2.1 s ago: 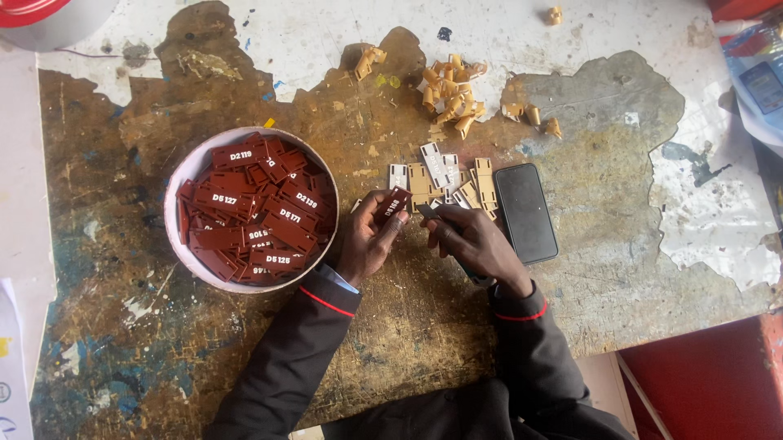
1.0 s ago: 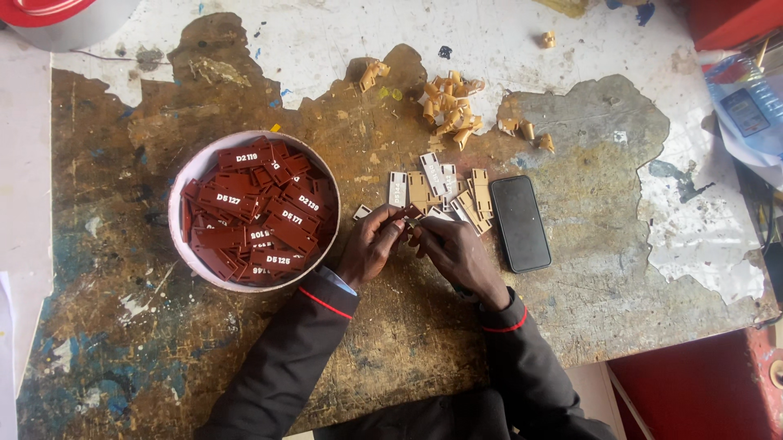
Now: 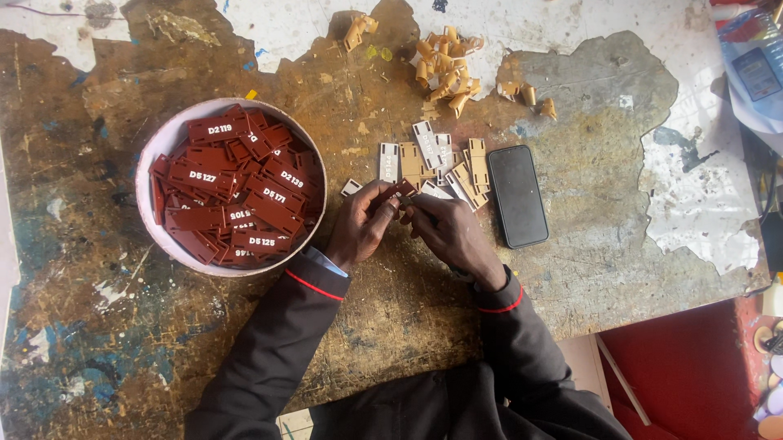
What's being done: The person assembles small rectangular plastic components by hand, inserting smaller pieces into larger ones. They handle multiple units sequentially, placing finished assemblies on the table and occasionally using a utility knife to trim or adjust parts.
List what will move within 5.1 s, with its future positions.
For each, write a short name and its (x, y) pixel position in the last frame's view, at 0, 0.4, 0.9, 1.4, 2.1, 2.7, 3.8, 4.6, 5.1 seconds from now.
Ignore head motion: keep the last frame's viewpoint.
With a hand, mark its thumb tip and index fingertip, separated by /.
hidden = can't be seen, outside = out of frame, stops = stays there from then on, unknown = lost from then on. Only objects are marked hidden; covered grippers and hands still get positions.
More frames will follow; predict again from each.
teal utility knife: (436, 240) (431, 232) (425, 224) (418, 215) (419, 212) (440, 221) hidden (416, 212) (419, 211)
left hand: (398, 199)/(405, 198) (399, 199)/(406, 201) (395, 204)/(402, 207) (397, 200)/(405, 192) (403, 203)/(395, 184) (398, 193)/(394, 190) (399, 197)/(403, 196) (401, 202)/(403, 200) (400, 205)/(394, 194)
right hand: (409, 210)/(412, 227) (410, 213)/(413, 227) (411, 215)/(408, 227) (412, 213)/(409, 224) (420, 217)/(410, 224) (428, 197)/(414, 196) (410, 210)/(407, 221) stops

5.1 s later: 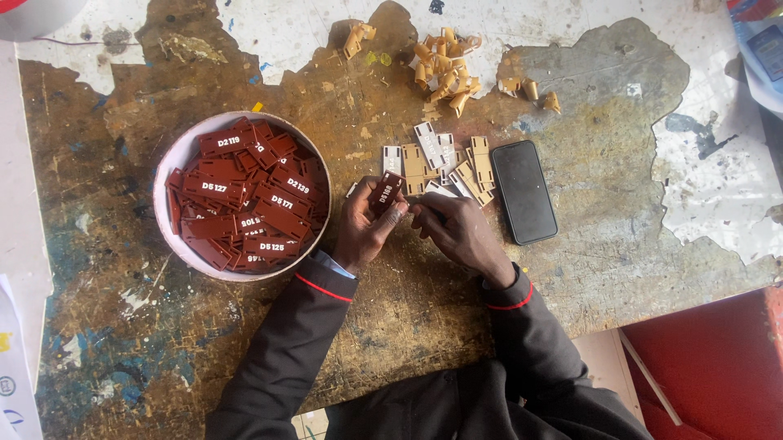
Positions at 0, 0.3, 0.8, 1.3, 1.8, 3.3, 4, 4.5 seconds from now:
dark red tag marked D5 168: (385, 193) (384, 192) (394, 198) (402, 201) (401, 199) (401, 199) (397, 198) (389, 194)
teal utility knife: (422, 210) (424, 209) (420, 204) hidden hidden hidden hidden (442, 222)
left hand: (404, 205)/(397, 194) (399, 197)/(393, 191) (407, 205)/(406, 193) (405, 204)/(414, 199) (403, 200)/(414, 201) (402, 198)/(412, 200) (403, 206)/(411, 191) (401, 210)/(401, 191)
right hand: (418, 212)/(410, 220) (430, 216)/(420, 227) (422, 209)/(418, 216) (419, 210)/(420, 221) (418, 208)/(423, 223) (420, 208)/(426, 223) (422, 214)/(419, 219) (448, 205)/(434, 193)

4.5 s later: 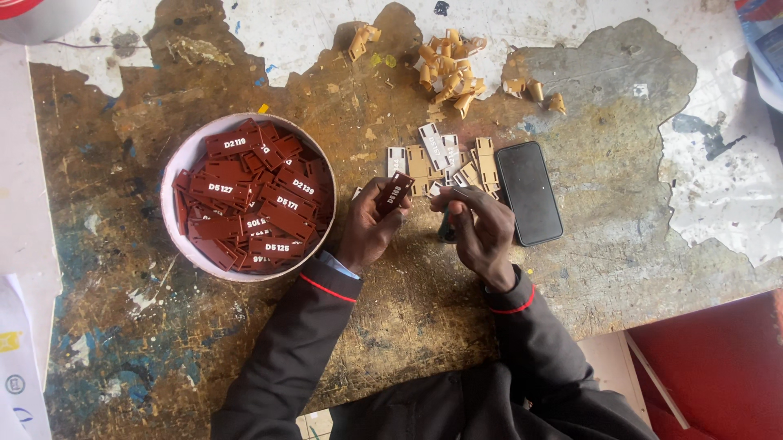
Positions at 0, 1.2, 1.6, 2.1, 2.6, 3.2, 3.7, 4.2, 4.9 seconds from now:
dark red tag marked D5 168: (394, 194) (420, 200) (419, 202) (419, 198) (414, 198) (427, 190) (425, 191) (400, 200) (412, 188)
left hand: (405, 210)/(406, 192) (405, 205)/(410, 202) (419, 219)/(414, 207) (410, 209)/(413, 210) (412, 206)/(412, 203) (399, 207)/(401, 214) (395, 208)/(413, 182) (409, 201)/(391, 169) (399, 194)/(382, 172)
right hand: (452, 206)/(439, 194) (433, 195)/(431, 190) (443, 187)/(437, 190) (445, 188)/(439, 192) (437, 191)/(435, 191) (455, 183)/(451, 184) (453, 181)/(451, 182) (423, 199)/(424, 198) (439, 187)/(437, 190)

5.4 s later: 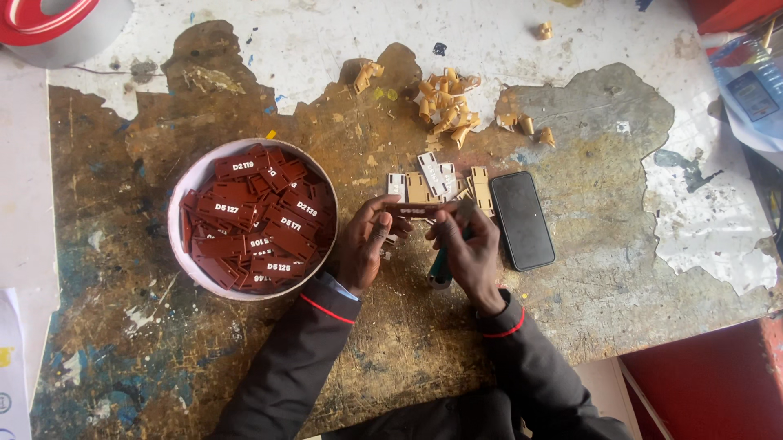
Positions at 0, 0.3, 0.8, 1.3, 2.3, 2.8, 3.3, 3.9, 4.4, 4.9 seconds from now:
dark red tag marked D5 168: (414, 210) (408, 223) (393, 221) (392, 219) (398, 228) stops
teal utility knife: (449, 244) (445, 251) (441, 249) (442, 243) (432, 271) stops
left hand: (385, 214)/(397, 197) (389, 212)/(396, 192) (383, 211)/(396, 186) (390, 214)/(401, 212) (402, 223)/(408, 225) stops
right hand: (437, 214)/(446, 231) (421, 236)/(421, 232) (409, 243)/(406, 245) (431, 225)/(415, 221) (413, 232)/(413, 253) stops

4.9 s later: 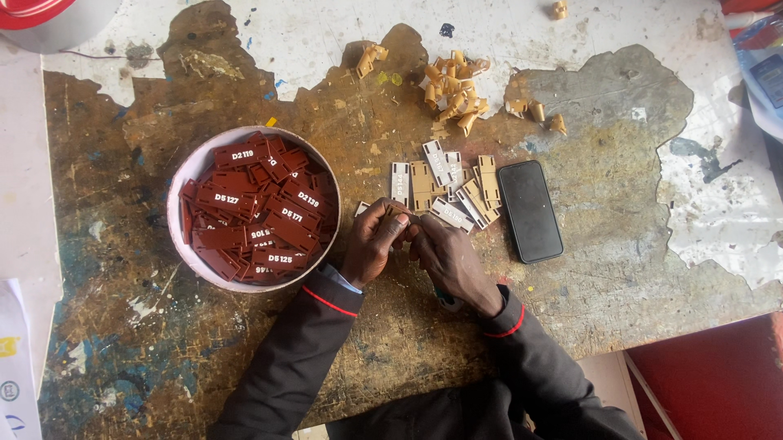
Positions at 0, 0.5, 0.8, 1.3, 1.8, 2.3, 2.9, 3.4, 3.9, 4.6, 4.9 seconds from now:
dark red tag marked D5 168: (403, 216) (402, 218) (400, 218) (396, 219) (394, 218) (393, 212) (410, 224) (401, 215) (392, 206) (385, 212) (385, 201)
teal utility knife: (434, 263) (437, 263) (439, 264) (426, 245) (424, 245) (425, 235) (434, 235) (444, 244) (471, 254) (450, 245) (451, 244)
tan backing paper strip: hidden hidden (403, 213) (397, 221) (394, 220) (392, 217) (415, 232) (413, 234) (433, 238) (407, 62) (407, 62)
left hand: (407, 216)/(412, 219) (408, 219)/(418, 217) (407, 220)/(418, 200) (398, 224)/(403, 187) (397, 232)/(401, 183) (401, 227)/(402, 182) (413, 213)/(434, 201) (392, 201)/(412, 187) (381, 196)/(390, 170) (392, 203)/(385, 188) (389, 210)/(377, 164)
right hand: (412, 227)/(415, 244) (414, 236)/(416, 249) (416, 235)/(418, 249) (413, 241)/(420, 253) (412, 246)/(420, 256) (420, 240)/(417, 249) (411, 236)/(423, 237) (416, 241)/(415, 237) (431, 235)/(449, 241) (431, 217)/(454, 169) (433, 211)/(444, 173)

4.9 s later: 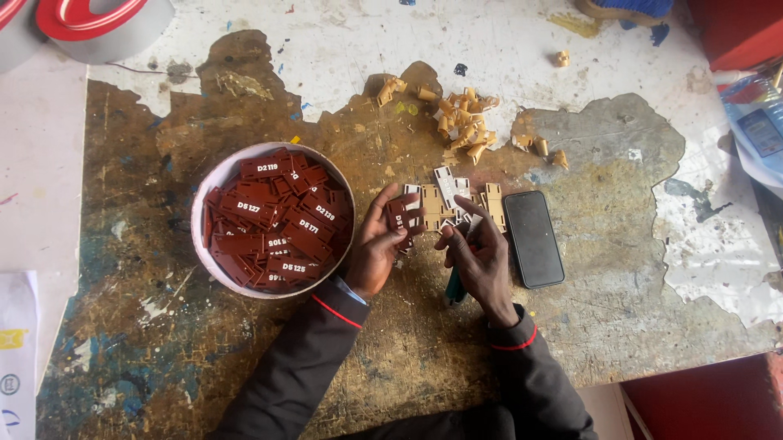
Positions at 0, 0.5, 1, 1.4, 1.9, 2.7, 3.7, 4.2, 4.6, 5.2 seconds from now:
dark red tag marked D5 168: (398, 220) (360, 195) (370, 203) (325, 184) (308, 195) stops
teal utility knife: (462, 263) (460, 260) (459, 264) (455, 267) (465, 265) (460, 266) (448, 286) stops
white slotted tag: (401, 243) (401, 243) (401, 243) (401, 243) (401, 243) (412, 220) (422, 231) stops
left hand: (404, 227)/(395, 185) (366, 210)/(344, 146) (373, 231)/(362, 157) (324, 199)/(304, 136) (384, 210)/(393, 196) (406, 226)/(411, 219) (418, 234)/(422, 239) stops
right hand: (446, 231)/(458, 196) (443, 233)/(450, 204) (439, 237)/(442, 216) (433, 238)/(436, 219) (461, 240)/(459, 230) (477, 249)/(447, 244) (434, 240)/(426, 261) stops

